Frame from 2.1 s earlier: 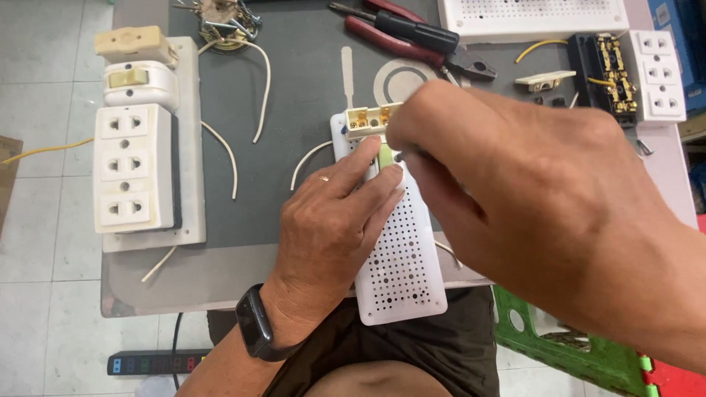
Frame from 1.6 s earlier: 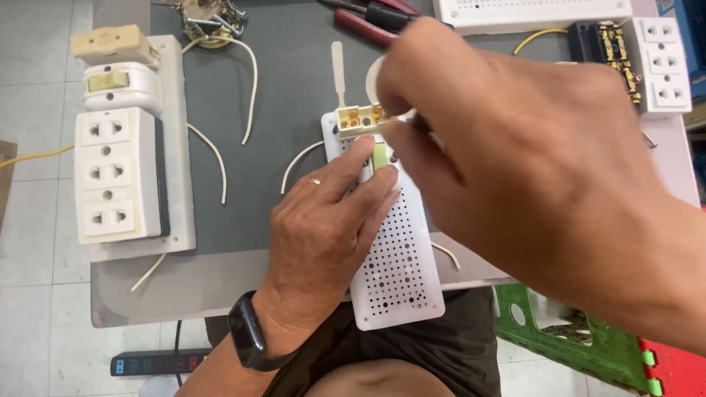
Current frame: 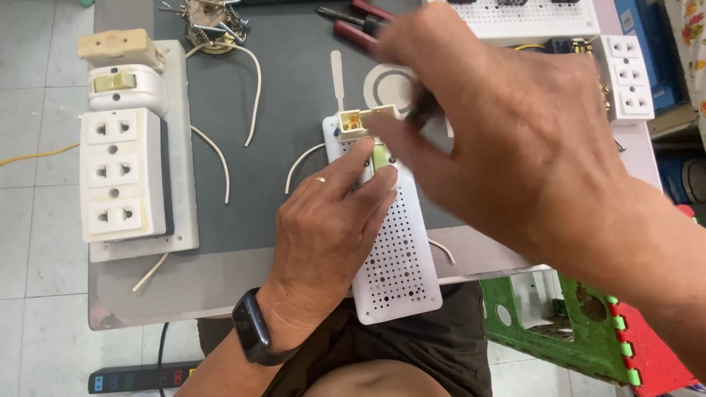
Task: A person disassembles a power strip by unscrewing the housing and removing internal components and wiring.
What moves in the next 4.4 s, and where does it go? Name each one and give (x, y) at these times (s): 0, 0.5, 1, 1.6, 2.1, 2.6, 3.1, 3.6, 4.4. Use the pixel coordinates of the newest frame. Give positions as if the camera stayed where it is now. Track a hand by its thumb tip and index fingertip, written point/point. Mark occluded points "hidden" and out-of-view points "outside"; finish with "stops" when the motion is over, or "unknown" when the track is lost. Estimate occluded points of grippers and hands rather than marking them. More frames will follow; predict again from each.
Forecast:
large yellow and black screwdriver: hidden (524, 192) (466, 200) stops
small black screwdriver: hidden (473, 171) (493, 104) (432, 123) (427, 127) (397, 145) (399, 143) (403, 146) (548, 145)
dark precision screwdriver with blue cap: (421, 108) (489, 113) (542, 117) (506, 135) (494, 139) hidden hidden hidden hidden
left hand: (391, 183)/(383, 177) (392, 186)/(394, 172) (388, 185)/(388, 174) (392, 183)/(388, 171) (392, 182)/(389, 171) (395, 178)/(387, 170) (398, 181)/(390, 171) (400, 178)/(392, 175) (368, 208)/(377, 149)
right hand: (397, 113)/(394, 60) (519, 170)/(524, 168) (483, 120)/(482, 111) (439, 126)/(422, 116) (423, 134)/(418, 121) (381, 112)/(450, 110) (392, 93)/(439, 86) (421, 108)/(445, 107) (531, 132)/(548, 151)

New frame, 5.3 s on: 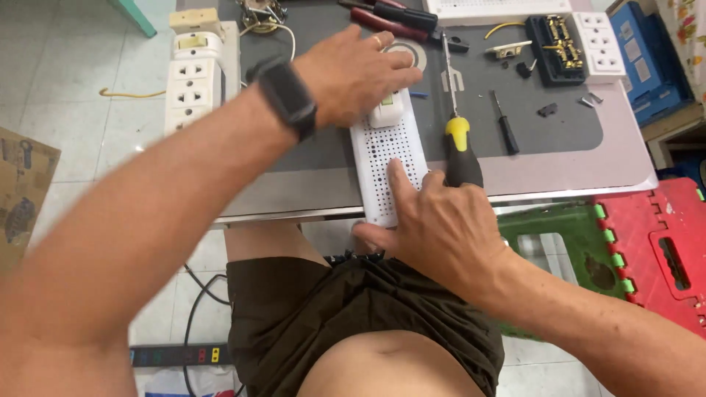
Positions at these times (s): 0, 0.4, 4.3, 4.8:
left hand: (370, 98)/(414, 75) (325, 148)/(344, 109) (362, 134)/(388, 86) (359, 135)/(384, 83)
right hand: (359, 234)/(399, 158) (461, 169)/(475, 134) unknown

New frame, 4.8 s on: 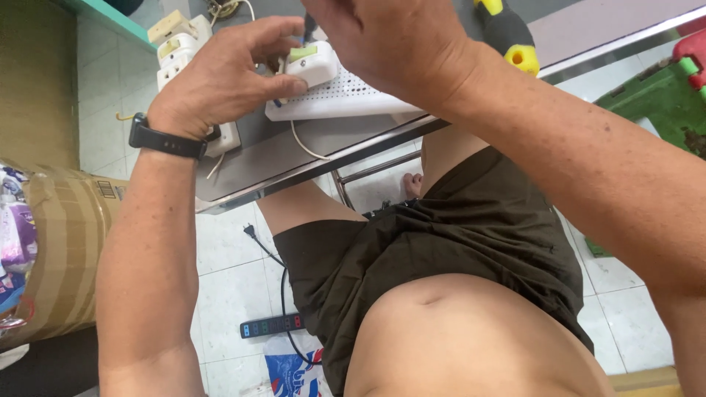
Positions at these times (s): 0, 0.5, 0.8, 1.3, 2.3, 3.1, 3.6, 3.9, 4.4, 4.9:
white perforated board with switch and fuse holder: (353, 86) (345, 68) (358, 48) (367, 50) (383, 59) stops
dark precision screwdriver with blue cap: hidden hidden (550, 40) (557, 14) hidden hidden hidden (484, 38) outside (414, 48)
left hand: (302, 90)/(310, 27) (303, 72)/(297, 41) (303, 53)/(300, 33) (299, 61)/(286, 38) (310, 41)/(300, 20) (318, 36)/(308, 25) (320, 27)/(309, 29) (317, 30)/(305, 35) (318, 41)/(308, 49) (320, 46)/(314, 55)

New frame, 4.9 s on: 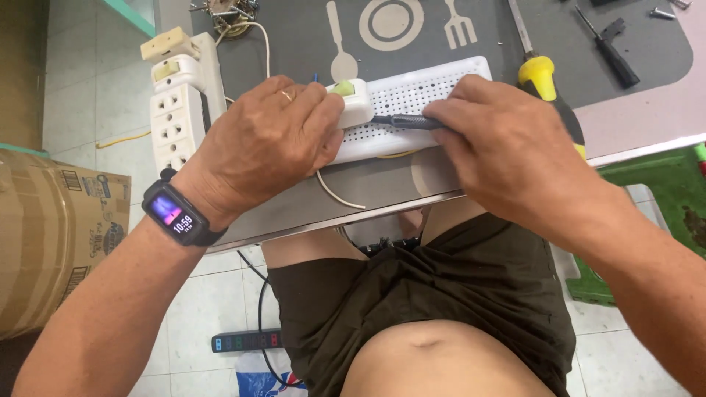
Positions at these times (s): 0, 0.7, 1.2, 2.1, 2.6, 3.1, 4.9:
dark precision screwdriver with blue cap: (430, 121) (407, 129) (404, 132) (409, 141) (436, 33) (484, 26) hidden
left hand: (331, 108)/(322, 118) (330, 116)/(318, 128) (327, 121)/(312, 135) (322, 140)/(321, 86) (316, 132)/(327, 90) (311, 132)/(323, 96) (316, 134)/(308, 113)
right hand: (442, 130)/(429, 114) (426, 133)/(406, 118) (422, 137)/(403, 122) (431, 151)/(411, 139) (450, 56)/(471, 3) outside unknown

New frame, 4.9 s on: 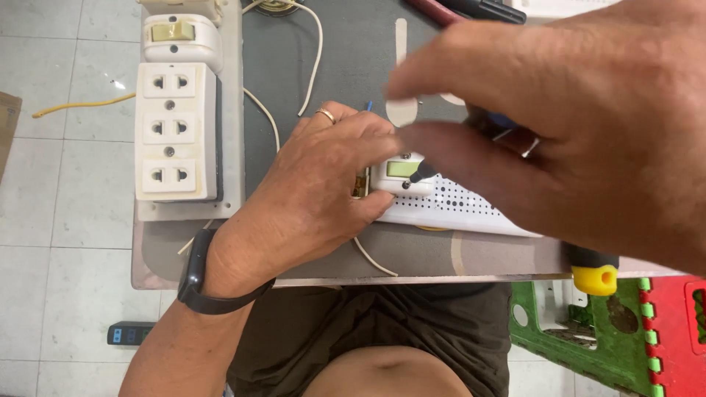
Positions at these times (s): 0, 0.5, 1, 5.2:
left hand: (382, 193)/(386, 171) (380, 189)/(409, 156) (390, 185)/(392, 169) (421, 171)/(407, 118)

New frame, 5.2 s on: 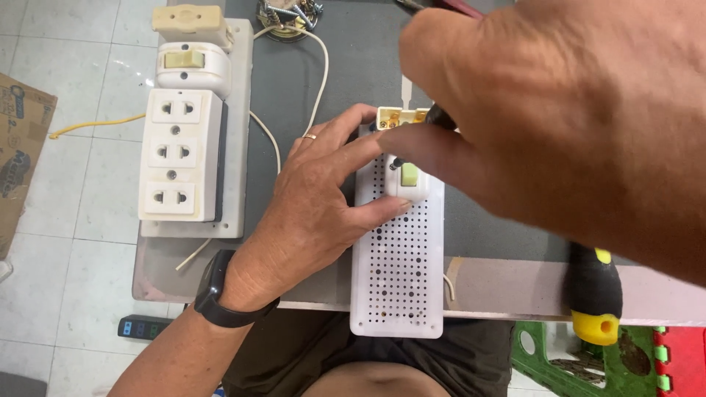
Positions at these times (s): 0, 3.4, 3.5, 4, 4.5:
left hand: (409, 201)/(398, 147) (400, 214)/(371, 110) (402, 216)/(375, 108) (406, 209)/(384, 101) (400, 218)/(394, 137)

